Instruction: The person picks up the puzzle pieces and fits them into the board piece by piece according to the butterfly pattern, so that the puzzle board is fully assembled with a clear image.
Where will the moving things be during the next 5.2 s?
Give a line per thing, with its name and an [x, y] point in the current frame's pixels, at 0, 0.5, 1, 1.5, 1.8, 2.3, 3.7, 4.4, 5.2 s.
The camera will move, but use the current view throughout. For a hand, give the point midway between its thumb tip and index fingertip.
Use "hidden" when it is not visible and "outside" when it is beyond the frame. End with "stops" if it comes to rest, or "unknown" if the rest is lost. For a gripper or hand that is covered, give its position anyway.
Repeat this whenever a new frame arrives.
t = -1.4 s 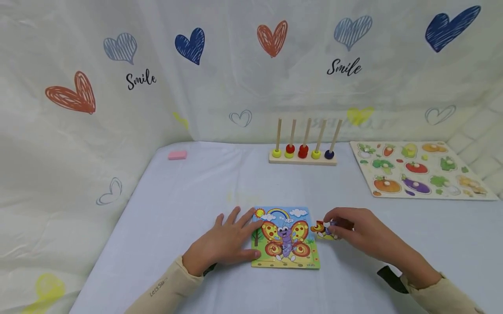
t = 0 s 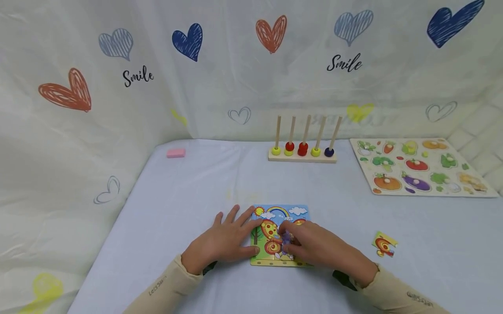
orange butterfly wing puzzle piece: [385, 244] [385, 244] [385, 244] [385, 244] [384, 244] [385, 244] [371, 238] [361, 242] [325, 244]
right hand: [287, 246] [293, 245] [328, 241] [374, 239] [388, 243] [389, 244] [378, 237] [363, 235] [330, 237]

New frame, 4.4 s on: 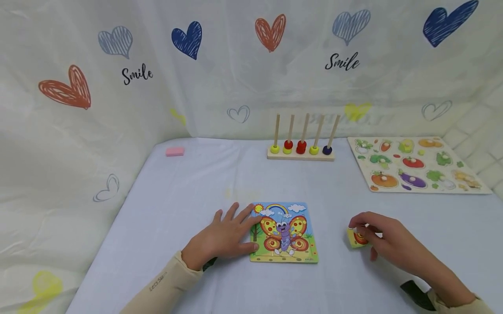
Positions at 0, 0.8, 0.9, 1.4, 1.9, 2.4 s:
orange butterfly wing puzzle piece: [358, 237] [324, 240] [320, 241] [303, 240] stops
right hand: [360, 231] [328, 233] [324, 234] [306, 237] [302, 238] [302, 241]

